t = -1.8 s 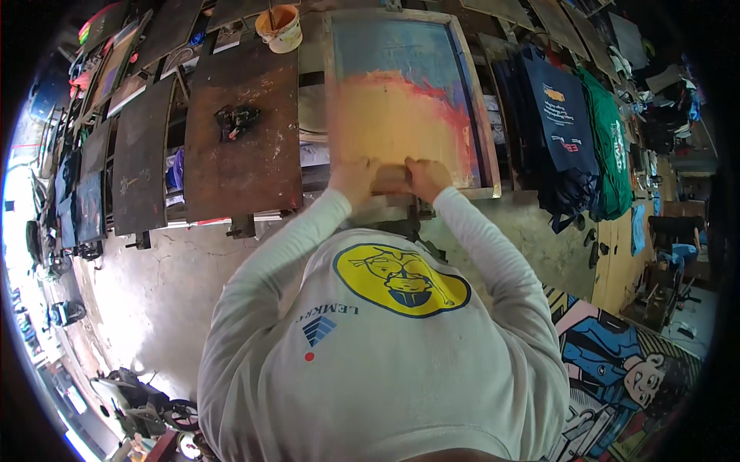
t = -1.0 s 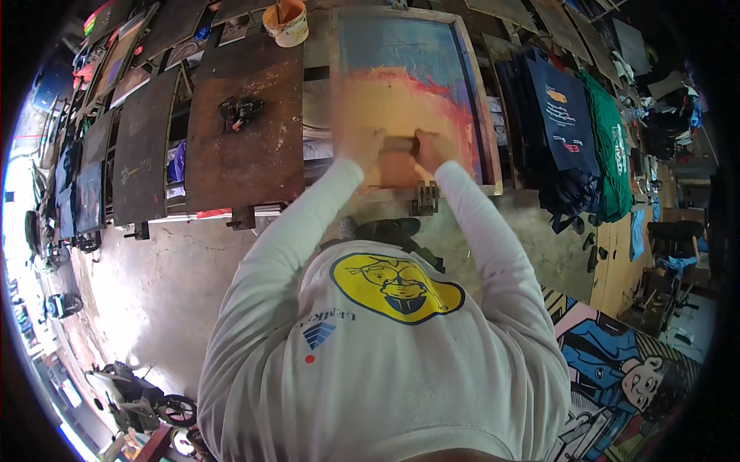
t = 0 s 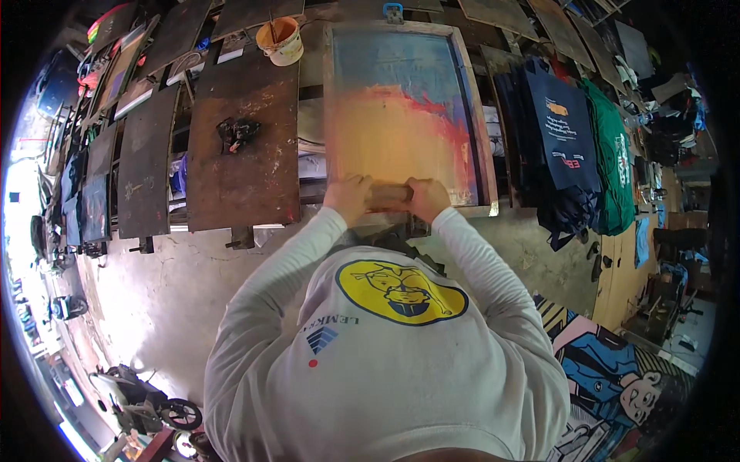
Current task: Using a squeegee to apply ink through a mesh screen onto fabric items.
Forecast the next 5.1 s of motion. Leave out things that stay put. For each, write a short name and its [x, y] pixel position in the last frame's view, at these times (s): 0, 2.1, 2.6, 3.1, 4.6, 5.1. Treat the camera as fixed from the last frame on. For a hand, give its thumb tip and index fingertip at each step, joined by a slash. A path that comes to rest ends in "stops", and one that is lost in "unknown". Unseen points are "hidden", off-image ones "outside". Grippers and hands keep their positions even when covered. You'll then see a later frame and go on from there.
wooden squeegee: [390, 195] [463, 173] [463, 173] [463, 173] [455, 169] [456, 169]
left hand: [367, 193]/[368, 179] [253, 300]/[249, 297] [395, 233]/[386, 234] [413, 223]/[409, 227] [331, 158]/[327, 167] [330, 158]/[329, 170]
right hand: [401, 201]/[412, 192] [475, 206]/[469, 188] [525, 238]/[506, 237] [484, 181]/[481, 182] [491, 153]/[491, 167] [490, 154]/[491, 168]

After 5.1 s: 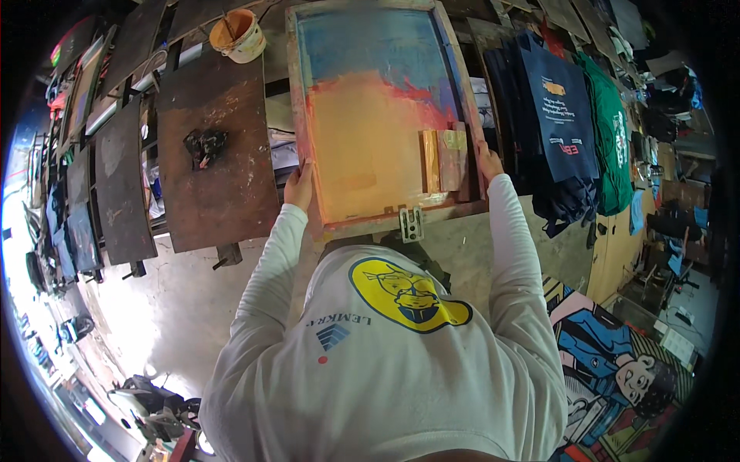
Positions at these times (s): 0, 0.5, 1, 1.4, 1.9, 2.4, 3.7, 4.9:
wooden screen printing frame: [384, 110] [388, 110] [390, 111] [392, 111] [386, 103] [392, 106] [357, 154] [315, 106]
wooden squeegee: [444, 161] [443, 159] [449, 156] [453, 150] [456, 136] [453, 152] [450, 184] [365, 146]
left hand: [307, 160]/[307, 170] [303, 158]/[307, 162] [300, 154]/[307, 156] [279, 148]/[306, 149] [284, 145]/[306, 144] [302, 149]/[298, 164] [279, 286]/[276, 264] [247, 148]/[229, 174]
right hand: [480, 139]/[481, 150] [477, 132]/[479, 149] [483, 127]/[484, 142] [488, 119]/[491, 141] [494, 106]/[500, 125] [490, 122]/[492, 142] [470, 123]/[451, 129] [382, 128]/[377, 132]

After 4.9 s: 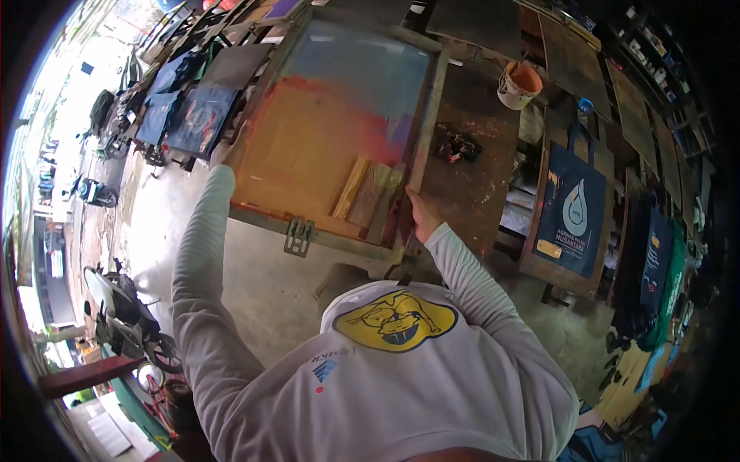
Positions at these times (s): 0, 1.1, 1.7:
wooden screen printing frame: [338, 129] [376, 133] [357, 125]
wooden squeegee: [365, 193] [403, 191] [366, 176]
left hand: [247, 129]/[233, 149] [307, 146]/[298, 156] [316, 163]/[334, 173]
right hand: [408, 192]/[402, 195] [448, 202]/[464, 194] [366, 259]/[369, 225]

